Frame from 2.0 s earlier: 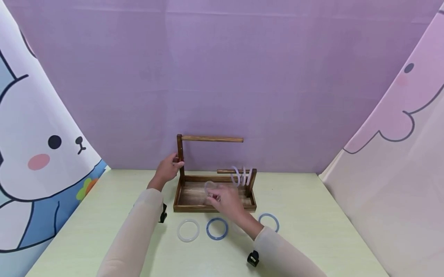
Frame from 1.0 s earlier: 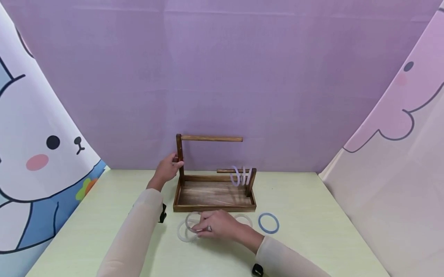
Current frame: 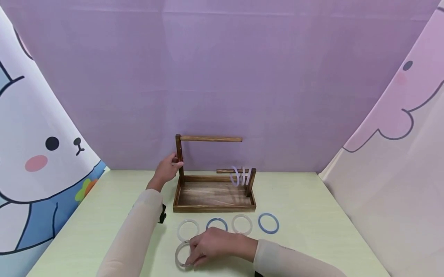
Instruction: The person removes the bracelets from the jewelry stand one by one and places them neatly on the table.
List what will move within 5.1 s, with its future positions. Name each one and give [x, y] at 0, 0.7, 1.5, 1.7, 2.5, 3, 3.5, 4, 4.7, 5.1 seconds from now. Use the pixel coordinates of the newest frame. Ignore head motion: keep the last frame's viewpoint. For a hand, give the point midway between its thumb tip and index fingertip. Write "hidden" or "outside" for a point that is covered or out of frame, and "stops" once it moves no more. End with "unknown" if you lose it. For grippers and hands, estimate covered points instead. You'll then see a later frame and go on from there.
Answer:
translucent gray-brown bangle: [187, 255] [181, 262] stops
right hand: [188, 269] [184, 275] [185, 275] [184, 271] [192, 237] [204, 211] [218, 191] [233, 176] [233, 179] [232, 180]

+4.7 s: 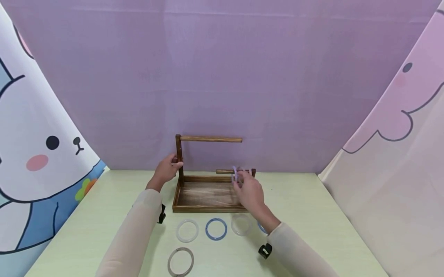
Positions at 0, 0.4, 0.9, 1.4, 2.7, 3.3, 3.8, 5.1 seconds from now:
translucent lavender bangle: [235, 176] [234, 175] [235, 174] [235, 175] [228, 172] [220, 173] [215, 175] [215, 192]
right hand: [233, 179] [232, 180] [232, 180] [232, 181] [225, 177] [217, 178] [213, 180] [211, 197]

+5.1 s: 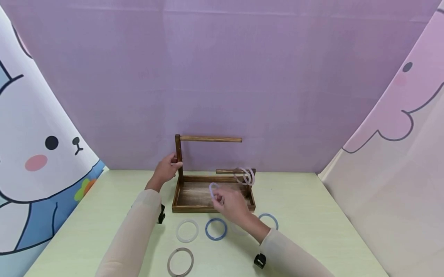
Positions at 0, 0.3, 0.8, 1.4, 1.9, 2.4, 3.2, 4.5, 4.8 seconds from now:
translucent lavender bangle: [215, 192] [217, 196] [217, 211] [215, 233] [216, 252] [216, 256] stops
right hand: [211, 197] [211, 204] [211, 221] [212, 246] [214, 263] [216, 268] [214, 269] [237, 195] [243, 182]

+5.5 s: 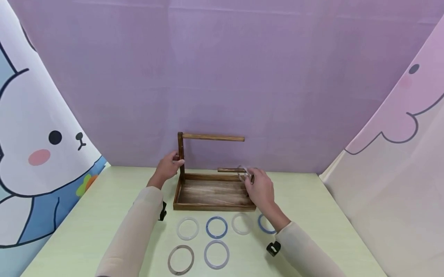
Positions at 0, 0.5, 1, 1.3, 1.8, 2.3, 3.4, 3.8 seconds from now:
translucent pinkish-gray bangle: [243, 174] [244, 174] [244, 174] [245, 174] [244, 174] [244, 173] [236, 172] [231, 172]
right hand: [246, 173] [243, 175] [242, 179] [242, 179] [242, 179] [241, 175] [232, 174] [228, 174]

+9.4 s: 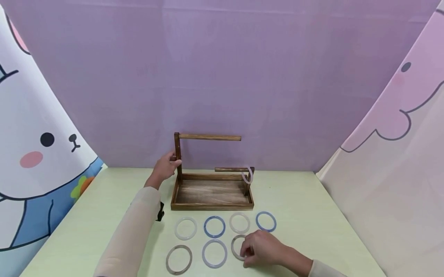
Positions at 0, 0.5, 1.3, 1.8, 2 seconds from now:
right hand: [242, 263] [240, 259] [239, 221] [243, 203] [244, 197]

